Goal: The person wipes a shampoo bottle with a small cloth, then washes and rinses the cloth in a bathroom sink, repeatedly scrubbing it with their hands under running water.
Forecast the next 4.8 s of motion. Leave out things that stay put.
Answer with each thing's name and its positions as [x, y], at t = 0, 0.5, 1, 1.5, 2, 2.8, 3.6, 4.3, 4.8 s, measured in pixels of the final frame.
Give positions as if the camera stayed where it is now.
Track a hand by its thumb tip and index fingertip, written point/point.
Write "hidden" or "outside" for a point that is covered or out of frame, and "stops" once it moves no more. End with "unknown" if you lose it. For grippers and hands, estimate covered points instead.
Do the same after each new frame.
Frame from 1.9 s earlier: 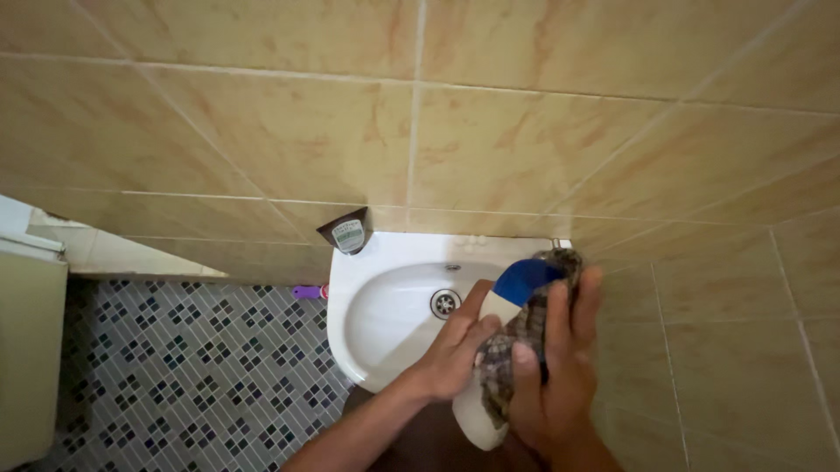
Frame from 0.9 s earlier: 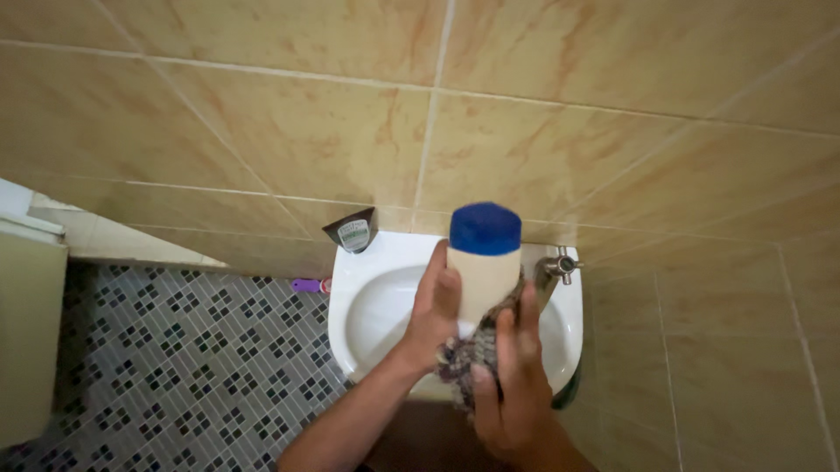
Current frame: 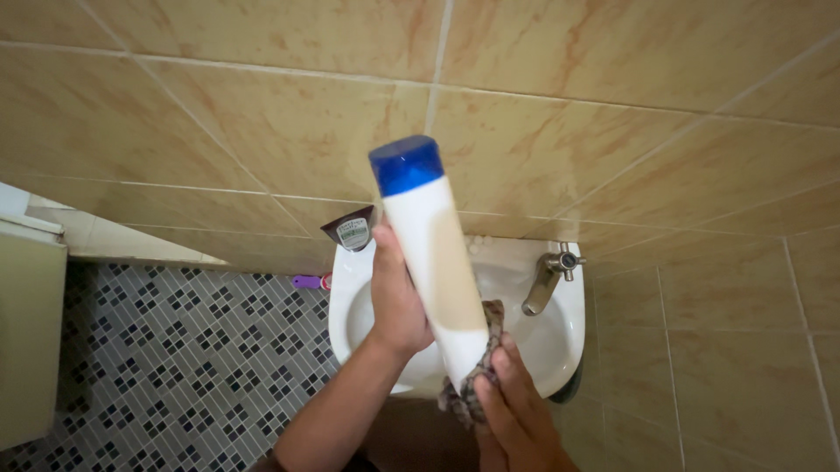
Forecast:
white shampoo bottle with blue cap: [434, 266] [478, 297] [499, 316] [488, 329] [476, 314] [395, 278] [437, 298] [474, 335] [435, 288]
small brown checked cloth: [478, 370] [482, 375] [495, 369] [514, 337] [491, 348] [453, 368] [455, 371] [473, 330] [447, 339]
left hand: [371, 230]/[428, 198] [434, 285]/[468, 252] [462, 317]/[487, 279] [471, 332]/[491, 294] [447, 314]/[473, 277] [350, 250]/[409, 221] [382, 296]/[445, 264] [455, 306]/[511, 309] [415, 286]/[481, 229]
right hand: [478, 407]/[482, 383] [500, 390]/[501, 358] [515, 378]/[521, 336] [496, 333]/[543, 264] [473, 343]/[523, 272] [436, 397]/[449, 356] [434, 395]/[444, 344] [480, 323]/[475, 266] [433, 363]/[440, 292]

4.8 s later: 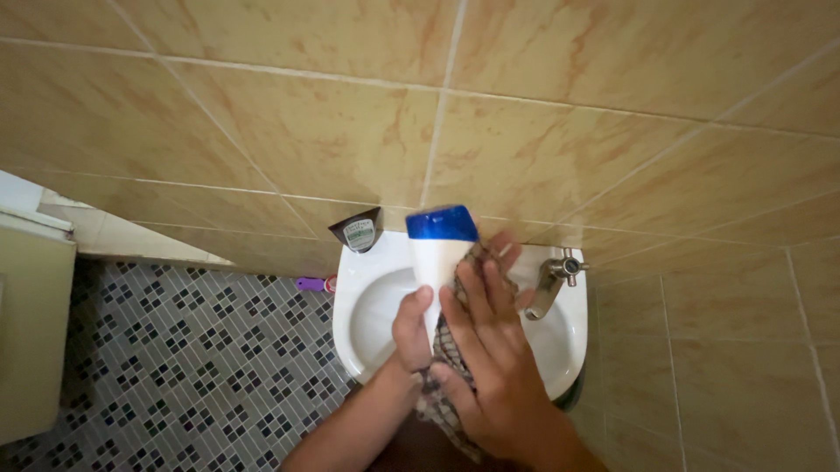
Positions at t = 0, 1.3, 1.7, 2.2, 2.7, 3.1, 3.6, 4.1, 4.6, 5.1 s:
white shampoo bottle with blue cap: [444, 288] [458, 275] [472, 333] [479, 339] [444, 283] [456, 282] [451, 273] [475, 282] [509, 335] [492, 366]
small brown checked cloth: [455, 338] [460, 353] [465, 317] [473, 275] [460, 315] [462, 350] [472, 355] [482, 362] [521, 347] [485, 255]
left hand: [424, 286]/[488, 232] [434, 267]/[468, 236] [450, 290]/[485, 258] [439, 280]/[490, 257] [392, 260]/[478, 235] [395, 240]/[484, 221] [390, 248]/[473, 212] [418, 257]/[497, 217] [451, 300]/[537, 298] [445, 301]/[497, 288]
right hand: [441, 362]/[449, 292] [458, 350]/[469, 281] [469, 283]/[488, 217] [473, 247]/[499, 170] [430, 375]/[416, 322] [471, 423]/[470, 382] [473, 431]/[485, 379] [452, 434]/[491, 355] [491, 394]/[576, 315] [466, 295]/[518, 204]

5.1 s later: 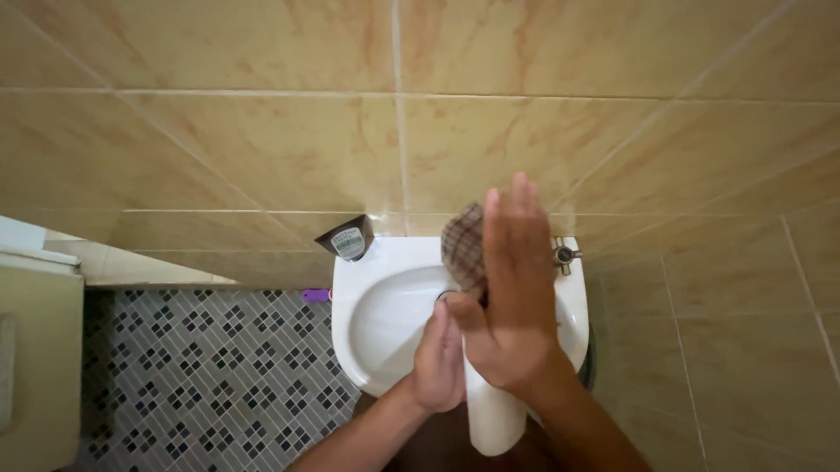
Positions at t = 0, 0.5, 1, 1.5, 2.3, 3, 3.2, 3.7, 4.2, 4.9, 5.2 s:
white shampoo bottle with blue cap: [488, 361] [460, 288] [486, 277] [470, 294] [403, 286] [410, 269] [393, 255] [443, 294] [404, 260] [409, 265] [375, 263]
small brown checked cloth: [466, 252] [471, 288] [480, 334] [470, 329] [437, 320] [424, 293] [418, 290] [465, 284] [436, 292] [430, 320] [400, 348]
left hand: [437, 298]/[491, 282] [415, 247]/[502, 243] [433, 245]/[512, 236] [427, 286]/[472, 286] [408, 289]/[423, 277] [408, 254]/[417, 243] [406, 236]/[415, 225] [441, 289]/[444, 271] [367, 236]/[398, 229] [374, 225]/[398, 204] [332, 225]/[371, 212]
right hand: [450, 293]/[498, 198] [414, 411]/[441, 299] [455, 402]/[429, 380] [450, 372]/[434, 362] [438, 314]/[443, 285] [413, 292]/[425, 250] [410, 292]/[423, 250] [466, 287]/[480, 248] [422, 298]/[435, 261] [439, 332]/[449, 296] [416, 365]/[415, 338]

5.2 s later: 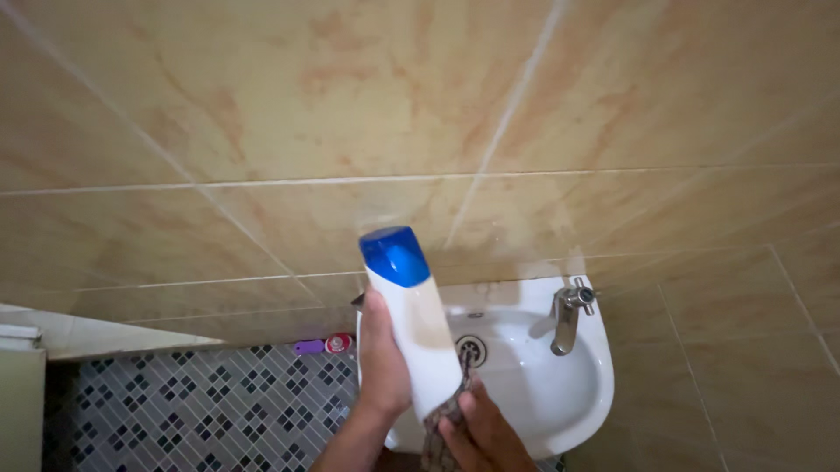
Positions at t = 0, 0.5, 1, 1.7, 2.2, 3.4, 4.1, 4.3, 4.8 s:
white shampoo bottle with blue cap: [417, 330] [462, 408] [423, 374] [444, 357] [447, 365] [465, 375] [395, 337] [381, 372] [417, 355]
small brown checked cloth: [449, 417] [464, 329] [435, 353] [441, 348] [445, 337] [467, 363] [459, 411] [479, 431] [488, 437]
left hand: [370, 296]/[404, 277] [463, 386]/[450, 325] [373, 327]/[427, 316] [395, 358]/[456, 325] [404, 354]/[455, 324] [419, 341]/[460, 318] [357, 326]/[415, 332] [330, 378]/[385, 317] [366, 327]/[418, 324]
right hand: [468, 433]/[465, 404] [492, 345]/[475, 285] [459, 410]/[452, 326] [446, 397]/[451, 328] [444, 397]/[431, 325] [484, 403]/[468, 335] [469, 452]/[443, 417] outside/[476, 435] outside/[478, 444]

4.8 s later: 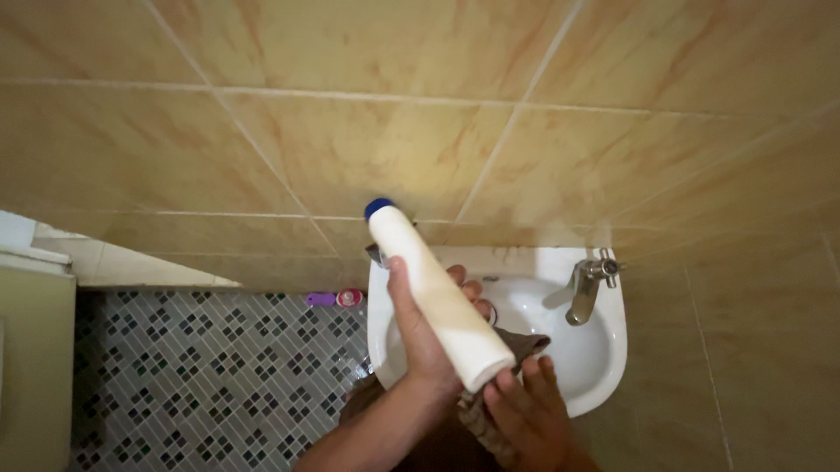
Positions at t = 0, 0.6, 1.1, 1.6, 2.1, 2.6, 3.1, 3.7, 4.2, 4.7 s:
white shampoo bottle with blue cap: [438, 299] [453, 294] [448, 293] [458, 292] [462, 300] [470, 299] [468, 306] [461, 312] [455, 328] [460, 321]
small brown checked cloth: [499, 387] [515, 370] [492, 369] [476, 371] [491, 387] [493, 381] [493, 398] [517, 412] [487, 393] [490, 378]
left hand: [389, 265]/[441, 270] [408, 258]/[470, 281] [405, 259]/[466, 283] [420, 258]/[476, 287] [423, 264]/[476, 283] [434, 257]/[495, 296] [430, 273]/[483, 279] [448, 313]/[483, 274] [427, 302]/[477, 286] [430, 297]/[479, 293]
right hand: [495, 426]/[489, 391] [536, 379]/[542, 361] [508, 368]/[500, 344] [489, 381]/[475, 358] [496, 394]/[485, 362] [507, 382]/[498, 359] [505, 397]/[495, 374] [526, 395]/[511, 380] [501, 405]/[491, 374] [501, 390]/[497, 367]

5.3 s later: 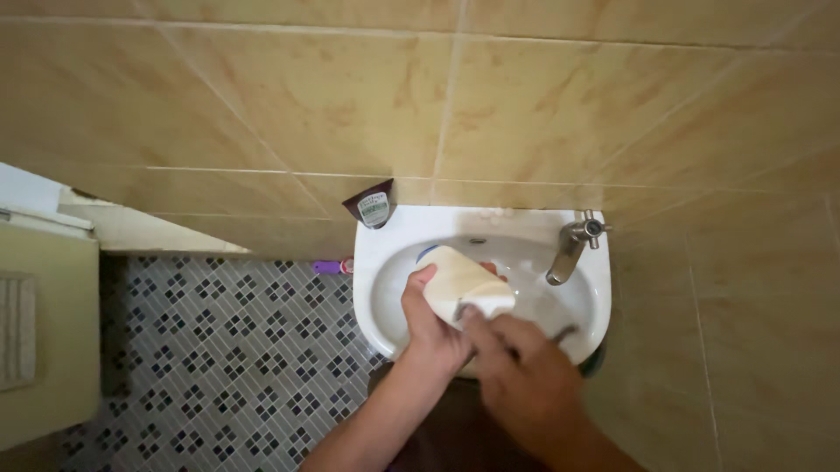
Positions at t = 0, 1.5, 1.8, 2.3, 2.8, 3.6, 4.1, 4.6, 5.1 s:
white shampoo bottle with blue cap: [463, 285] [488, 275] [488, 269] [450, 236] [442, 213] [436, 200] stops
small brown checked cloth: [479, 325] [503, 324] [517, 316] [532, 325] [525, 317] [523, 309] [516, 316] [541, 290] [558, 307]
left hand: [432, 266]/[479, 261] [453, 259]/[497, 244] [456, 256]/[494, 245] [478, 256]/[441, 218] [456, 207]/[403, 190] [467, 218]/[407, 199] [494, 308]/[508, 267] [542, 321]/[528, 311] [537, 309]/[545, 294]
right hand: [492, 341]/[478, 313] [527, 338]/[513, 318] [538, 326]/[519, 304] [544, 316]/[526, 299] [533, 311]/[519, 297] [535, 314]/[518, 295] [539, 314]/[535, 290] [587, 280]/[577, 266] [580, 319]/[581, 304]

